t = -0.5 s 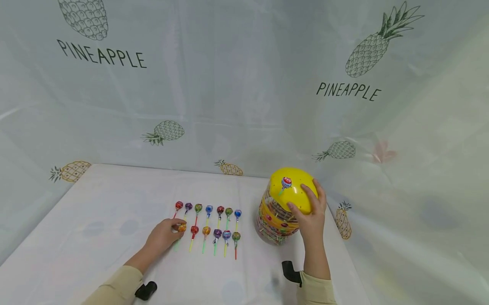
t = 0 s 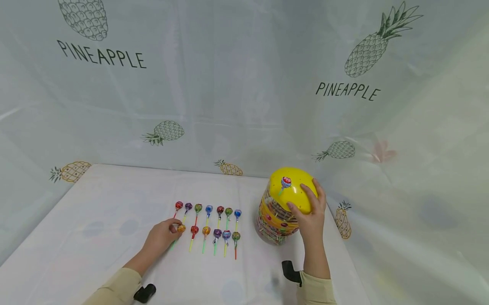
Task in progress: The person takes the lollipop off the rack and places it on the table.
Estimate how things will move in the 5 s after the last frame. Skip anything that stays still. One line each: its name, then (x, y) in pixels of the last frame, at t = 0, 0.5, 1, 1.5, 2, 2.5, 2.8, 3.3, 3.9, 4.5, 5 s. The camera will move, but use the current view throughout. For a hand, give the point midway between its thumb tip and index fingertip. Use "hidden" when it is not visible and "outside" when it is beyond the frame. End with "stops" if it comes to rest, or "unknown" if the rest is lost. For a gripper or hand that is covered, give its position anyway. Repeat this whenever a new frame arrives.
blue and red wrapped lollipop: (286, 183) (286, 183) (286, 183) (286, 183) (286, 183) (287, 183) (284, 181) (271, 174) (233, 182) (197, 200) (175, 215)
left hand: (179, 234) (178, 225) (213, 204) (257, 193) (281, 186) (290, 185) (288, 184) (275, 177) (237, 180) (201, 204) (176, 219)

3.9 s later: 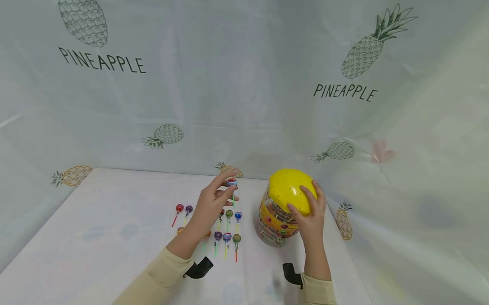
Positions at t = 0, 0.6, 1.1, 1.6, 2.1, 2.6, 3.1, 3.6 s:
blue and red wrapped lollipop: (232, 184) (198, 202) (176, 217) (168, 228) stops
left hand: (237, 181) (202, 206) (177, 222) (168, 235) stops

